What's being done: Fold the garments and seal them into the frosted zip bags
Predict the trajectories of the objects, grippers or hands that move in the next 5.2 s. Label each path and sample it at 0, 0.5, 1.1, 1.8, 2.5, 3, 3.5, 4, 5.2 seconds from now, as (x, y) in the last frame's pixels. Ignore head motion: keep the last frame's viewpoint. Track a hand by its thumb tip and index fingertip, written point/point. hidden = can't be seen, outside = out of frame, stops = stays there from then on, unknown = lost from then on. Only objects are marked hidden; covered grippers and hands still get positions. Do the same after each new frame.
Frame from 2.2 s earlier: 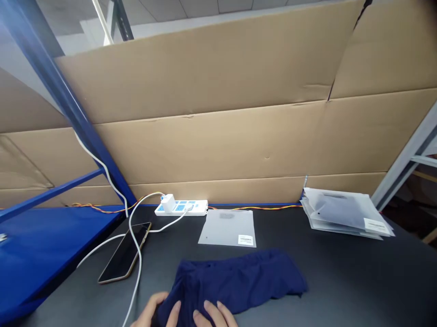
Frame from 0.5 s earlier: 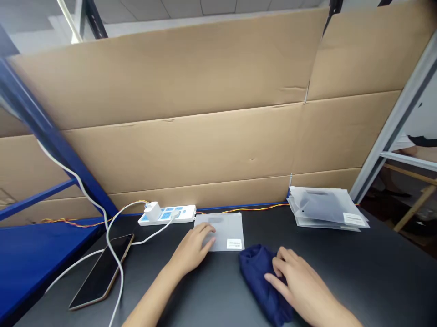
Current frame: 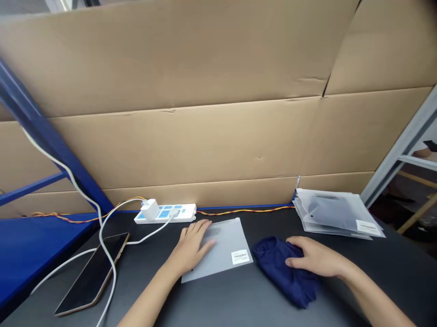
navy blue garment: (285, 270) (274, 258) (261, 243) (252, 251) (254, 277) (254, 295) (251, 304) (247, 306) (236, 318)
frosted zip bag with barcode label: (217, 249) (220, 281) (229, 291) (229, 294) (233, 313) (227, 314) (227, 315) (226, 315) (236, 310)
left hand: (212, 245)/(215, 225) (218, 253)/(222, 245) (233, 267)/(238, 275) (241, 266)/(244, 272) (229, 269)/(226, 268) (232, 264)/(231, 270) (231, 262)/(230, 268) (231, 262)/(229, 268) (224, 266)/(220, 275)

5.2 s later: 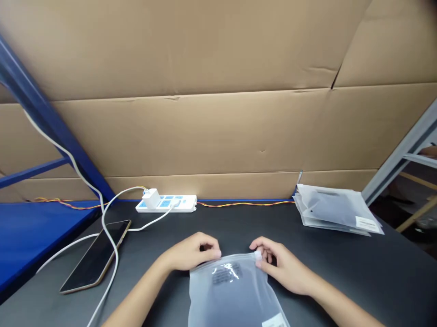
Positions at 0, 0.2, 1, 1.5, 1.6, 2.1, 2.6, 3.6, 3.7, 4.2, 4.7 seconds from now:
navy blue garment: (232, 302) (226, 311) (258, 285) (263, 260) (287, 229) (316, 197) (315, 201) (311, 213) stops
frosted zip bag with barcode label: (232, 295) (224, 306) (256, 279) (259, 259) (285, 226) (316, 197) (316, 201) (314, 213) stops
left hand: (223, 253)/(219, 262) (244, 263)/(244, 268) (232, 260)/(229, 265) (228, 239)/(233, 252) (231, 244)/(239, 256) (233, 249)/(233, 256) (226, 249)/(230, 241) (233, 230)/(238, 221) stops
right hand: (256, 263)/(252, 253) (247, 275)/(243, 261) (274, 229)/(273, 222) (276, 244)/(260, 230) (302, 225)/(288, 208) (321, 193)/(316, 187) (318, 193)/(313, 189) (249, 226)/(241, 217) stops

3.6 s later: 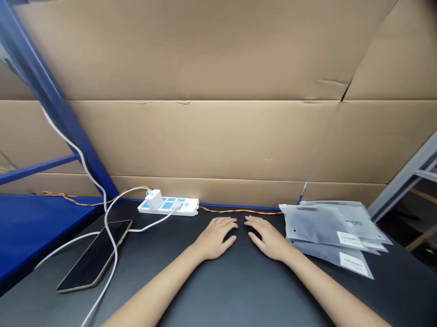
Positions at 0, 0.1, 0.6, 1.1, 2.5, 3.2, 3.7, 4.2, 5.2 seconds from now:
navy blue garment: (318, 225) (318, 225) (318, 225) (318, 225) (318, 225) (318, 225) (314, 227) (305, 230) (252, 303)
frosted zip bag with barcode label: (321, 225) (321, 225) (321, 225) (321, 225) (321, 225) (321, 225) (317, 227) (307, 230) (252, 300)
left hand: (235, 238)/(240, 229) (235, 238)/(240, 229) (235, 238)/(240, 228) (235, 238)/(240, 229) (235, 238)/(241, 229) (235, 237)/(240, 229) (235, 237)/(240, 229) (237, 237)/(241, 231) (246, 247)/(246, 254)
right hand: (251, 235)/(244, 225) (251, 235)/(244, 225) (251, 235)/(244, 226) (252, 235)/(245, 226) (252, 235)/(244, 226) (255, 230)/(247, 221) (296, 207)/(295, 205) (294, 200)/(294, 206) (247, 248)/(251, 256)

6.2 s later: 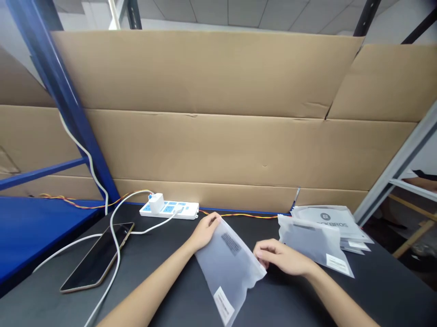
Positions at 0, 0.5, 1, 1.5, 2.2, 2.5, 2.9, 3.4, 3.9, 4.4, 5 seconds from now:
navy blue garment: (227, 268) (231, 271) (233, 280) (259, 237) (269, 246) (272, 249) (257, 268) (252, 258) (247, 258) (249, 260) (252, 299)
frosted zip bag with barcode label: (228, 268) (231, 269) (233, 277) (213, 284) (188, 275) (162, 269) (160, 266) (160, 266) (145, 261) (137, 266) (137, 266)
left hand: (222, 218)/(221, 225) (224, 220)/(225, 227) (230, 227)/(232, 232) (215, 233)/(218, 229) (211, 274)/(220, 250) (187, 257)/(194, 245) (263, 296)/(266, 280) (231, 269)/(230, 253) (188, 273)/(184, 273) (204, 258)/(208, 259) (217, 297)/(229, 274)
right hand: (256, 255)/(259, 263) (248, 256)/(243, 250) (245, 262)/(244, 264) (268, 231)/(267, 227) (280, 239)/(277, 232) (286, 240)/(281, 234) (270, 279)/(261, 253) (284, 260)/(278, 252) (301, 266)/(297, 258) (301, 264)/(299, 260) (306, 296)/(296, 287)

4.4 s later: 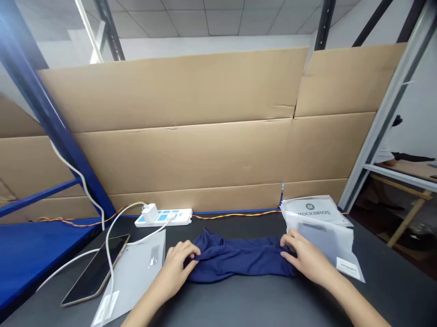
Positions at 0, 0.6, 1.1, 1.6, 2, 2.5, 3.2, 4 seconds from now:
navy blue garment: (239, 258) (241, 293) (232, 280) (232, 280) (232, 280) (232, 280) (232, 280) (234, 286)
left hand: (195, 261)/(199, 261) (205, 294)/(216, 272) (214, 225)/(213, 230) (212, 223)/(212, 227) (210, 223)/(210, 227) (210, 222)/(210, 226) (211, 222)/(210, 227) (215, 238)/(213, 239)
right hand: (285, 256)/(284, 252) (288, 284)/(280, 277) (262, 216)/(262, 221) (256, 224)/(261, 229) (259, 221)/(261, 228) (258, 222)/(261, 228) (258, 223)/(261, 228) (260, 229)/(262, 230)

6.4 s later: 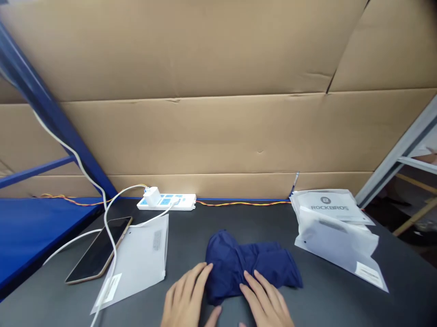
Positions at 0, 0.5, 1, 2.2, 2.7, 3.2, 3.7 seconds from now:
navy blue garment: (249, 266) (268, 266) (269, 262) (268, 243) (261, 227) (251, 241) (251, 266)
frosted zip bag with barcode label: (137, 260) (137, 260) (137, 260) (199, 275) (228, 287) stops
left hand: (210, 299)/(213, 268) (258, 281)/(264, 285) (281, 294)/(295, 266) (203, 248)/(208, 242) (229, 260)/(228, 267) (226, 258)/(227, 263) (236, 261)/(228, 259)

